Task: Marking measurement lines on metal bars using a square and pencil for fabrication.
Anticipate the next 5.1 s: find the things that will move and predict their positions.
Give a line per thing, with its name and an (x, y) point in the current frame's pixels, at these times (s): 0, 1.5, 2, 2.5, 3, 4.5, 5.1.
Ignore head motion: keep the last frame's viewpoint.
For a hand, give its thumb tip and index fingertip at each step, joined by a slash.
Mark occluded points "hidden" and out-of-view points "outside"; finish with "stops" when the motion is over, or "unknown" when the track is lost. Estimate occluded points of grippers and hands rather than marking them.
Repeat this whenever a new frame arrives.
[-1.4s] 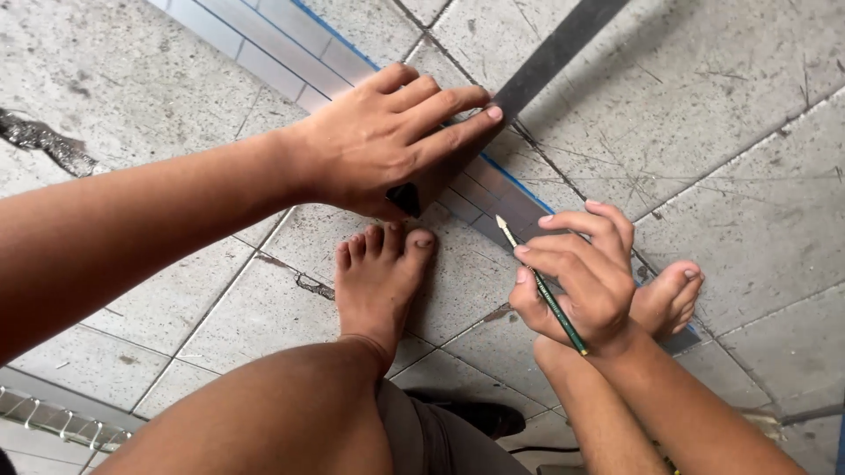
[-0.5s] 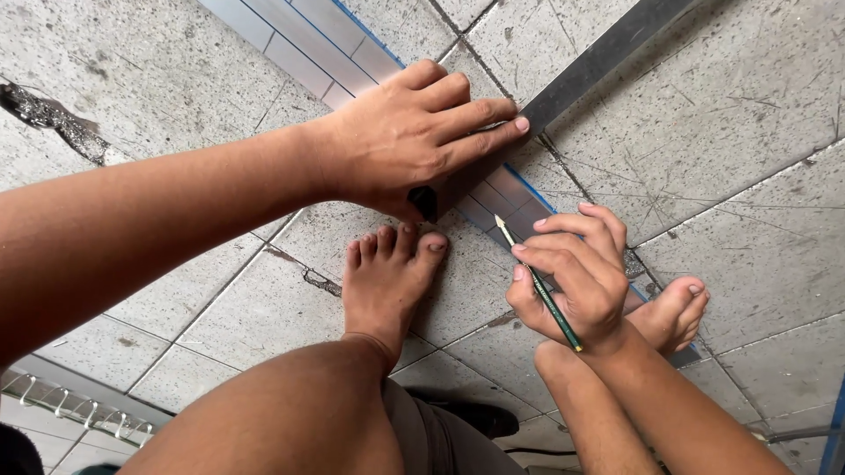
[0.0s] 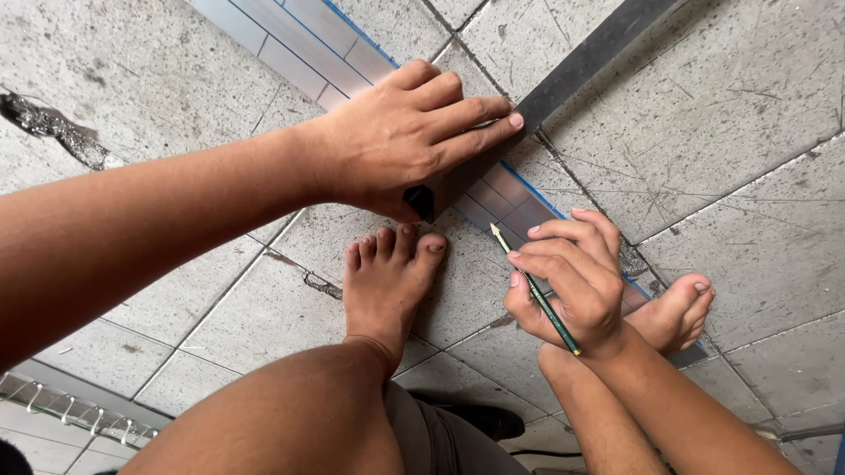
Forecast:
green pencil: (536, 290) (530, 275) (520, 250) (520, 247) (495, 305) (520, 290) (520, 288)
steel try square with black handle: (536, 106) (532, 101) (532, 105) (531, 107) (532, 103) (517, 92) (516, 92)
left hand: (411, 223)/(520, 114) (405, 227)/(521, 111) (420, 217)/(521, 117) (430, 209)/(521, 118) (413, 224)/(521, 113) (398, 204)/(499, 105) (394, 199)/(501, 105)
right hand: (517, 269)/(512, 260) (512, 255)/(508, 245) (506, 234)/(503, 220) (502, 228)/(500, 215) (474, 295)/(469, 283) (503, 275)/(498, 260) (502, 273)/(498, 260)

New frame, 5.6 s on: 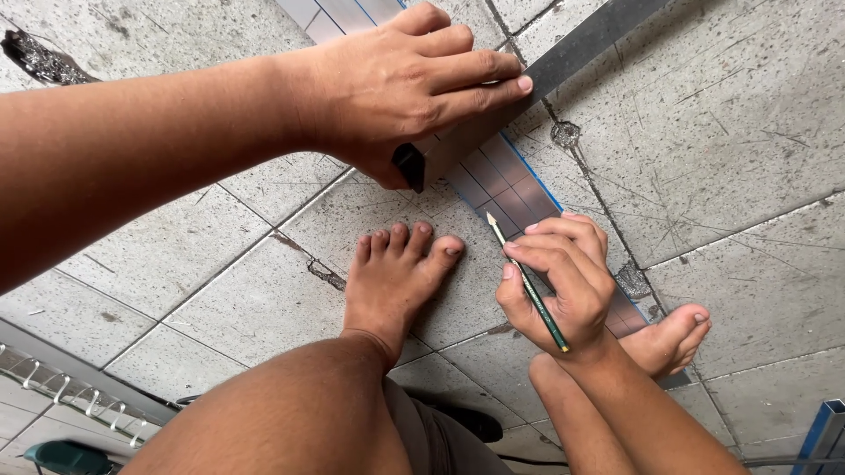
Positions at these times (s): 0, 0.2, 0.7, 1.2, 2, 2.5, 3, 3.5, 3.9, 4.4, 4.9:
green pencil: (528, 284) (526, 283) (528, 280) (525, 249) (510, 229) (508, 228) (451, 292) (591, 252) (556, 220) (557, 216) (557, 225)
steel try square with black handle: (547, 73) (546, 74) (547, 73) (548, 74) (553, 65) (554, 62) (555, 54) (554, 37) (525, 30) (527, 20) (522, 54)
aluminium bar with blue edge: (487, 169) (487, 169) (487, 169) (487, 169) (487, 169) (487, 169) (487, 169) (487, 169) (480, 163) (484, 159) (472, 154)
left hand: (398, 176)/(528, 81) (399, 170)/(528, 82) (403, 166)/(528, 82) (405, 179)/(531, 86) (405, 165)/(517, 90) (402, 159)/(522, 85) (397, 188)/(517, 82) (394, 171)/(501, 76) (383, 164)/(513, 53) (395, 156)/(513, 40) (399, 185)/(500, 66)
right hand: (509, 267)/(509, 252) (508, 266)/(508, 252) (511, 264)/(509, 250) (509, 231)/(514, 209) (496, 213)/(499, 187) (494, 211)/(498, 187) (436, 276)/(432, 257) (556, 237)/(569, 211) (502, 236)/(548, 184) (509, 226)/(547, 176) (518, 233)/(547, 189)

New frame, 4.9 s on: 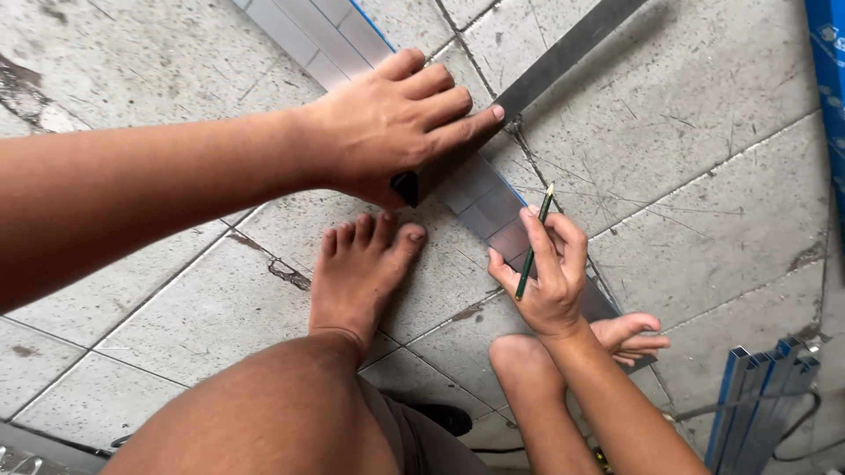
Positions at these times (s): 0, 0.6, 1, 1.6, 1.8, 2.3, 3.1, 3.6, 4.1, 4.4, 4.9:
green pencil: (533, 243) (531, 245) outside outside (670, 289) (588, 224) (586, 211) (558, 202) (557, 200) stops
steel try square with black handle: (515, 99) (500, 101) (537, 89) (517, 72) (530, 90) (566, 73) (562, 77) (563, 77) (565, 77) (563, 79) (566, 70)
aluminium bar with blue edge: (465, 178) (460, 183) (494, 157) stops
left hand: (397, 202)/(499, 106) (399, 213)/(489, 106) (430, 199)/(524, 92) (421, 202)/(523, 95) (424, 206)/(543, 103) (435, 191)/(577, 84) (445, 177)/(579, 83) (442, 177)/(577, 85) (446, 171)/(578, 82) stops
right hand: (498, 249)/(527, 211) (500, 251)/(521, 210) outside (789, 316)/(771, 306) (623, 280)/(643, 261) (561, 197)/(563, 181) (555, 183)/(556, 169) (532, 177)/(543, 156) (531, 173)/(543, 155) (530, 174)/(543, 156) (527, 167)/(539, 154)

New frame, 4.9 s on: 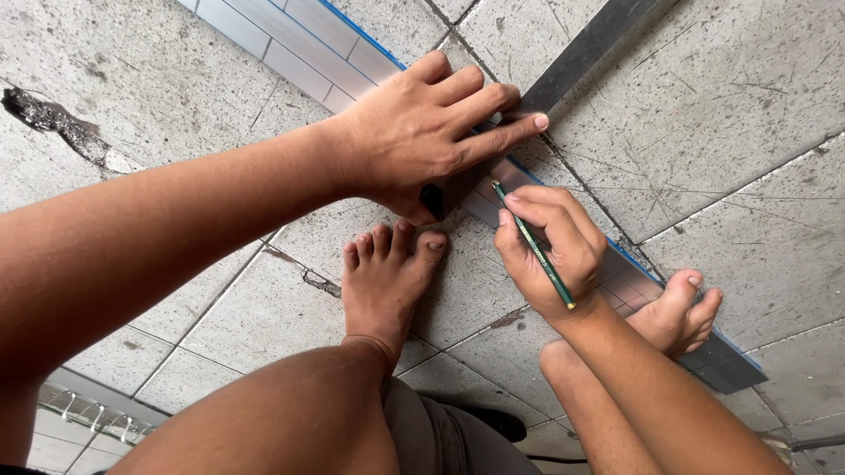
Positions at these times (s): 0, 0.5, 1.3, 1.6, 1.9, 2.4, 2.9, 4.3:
green pencil: (533, 245) (517, 282) (542, 253) (533, 251) (528, 250) (519, 244) (513, 237) (541, 231)
steel try square with black handle: (539, 100) (533, 98) (527, 89) (525, 94) (527, 94) (528, 92) (526, 91) (506, 56)
left hand: (435, 214)/(544, 114) (425, 219)/(538, 111) (409, 213)/(528, 103) (410, 216)/(531, 107) (414, 215)/(530, 109) (412, 216)/(530, 110) (412, 215)/(530, 108) (395, 189)/(517, 70)
right hand: (505, 214)/(513, 202) (487, 258)/(490, 249) (516, 224)/(518, 208) (507, 223)/(509, 207) (502, 219)/(501, 204) (492, 215)/(491, 198) (487, 207)/(485, 191) (495, 230)/(518, 189)

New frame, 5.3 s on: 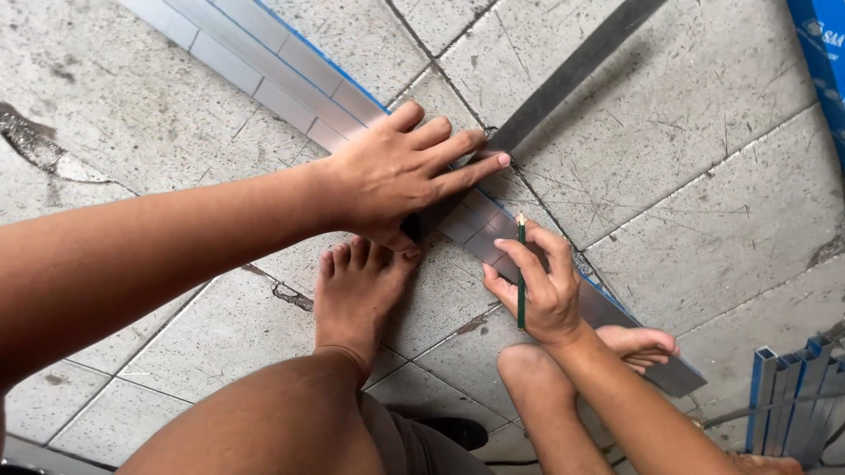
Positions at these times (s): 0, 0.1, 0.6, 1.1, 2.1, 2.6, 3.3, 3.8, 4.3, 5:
green pencil: (522, 273) (520, 271) (522, 272) (523, 257) (509, 243) (505, 243) (493, 256) (523, 285) (533, 258) (512, 251)
steel try square with black handle: (504, 139) (503, 135) (499, 128) (504, 127) (516, 119) (518, 119) (515, 120) (509, 114) (501, 98) (508, 101)
aluminium bar with blue edge: (462, 214) (461, 211) (452, 205) (456, 188) stops
left hand: (402, 255)/(503, 149) (401, 256)/(503, 147) (403, 245)/(498, 137) (406, 243)/(504, 139) (415, 243)/(520, 133) (420, 239)/(520, 134) (422, 236)/(520, 131) (408, 231)/(513, 121) (400, 200)/(506, 108) (402, 209)/(507, 109)
right hand: (492, 262)/(499, 239) (493, 260)/(500, 237) (497, 258)/(503, 235) (509, 239)/(521, 212) (492, 223)/(495, 206) (488, 221)/(493, 209) (472, 234)/(472, 233) (504, 263)/(507, 249) (514, 237)/(518, 220) (493, 232)/(495, 217)

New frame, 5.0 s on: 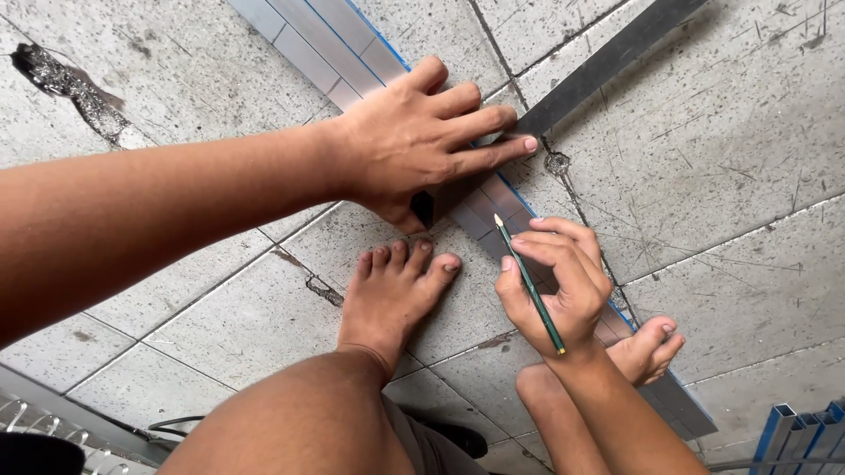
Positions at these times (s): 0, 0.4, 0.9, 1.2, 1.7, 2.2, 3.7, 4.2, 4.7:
green pencil: (529, 284) (524, 274) (526, 273) (526, 271) (518, 265) (508, 253) (550, 277) (523, 282) (512, 272)
steel try square with black handle: (536, 121) (533, 120) (531, 116) (530, 113) (531, 116) (528, 119) (520, 107) (522, 118) (523, 114)
left hand: (416, 225)/(534, 133) (417, 224)/(531, 130) (413, 222)/(528, 127) (413, 220)/(527, 125) (414, 224)/(528, 127) (419, 220)/(526, 130) (405, 218)/(518, 120) stops
right hand: (510, 261)/(514, 246) (504, 252)/(508, 237) (507, 251)/(509, 235) (507, 250)/(510, 234) (499, 243)/(502, 228) (488, 232)/(493, 212) (530, 251)/(535, 235) (501, 257)/(509, 243) (490, 249)/(493, 233)

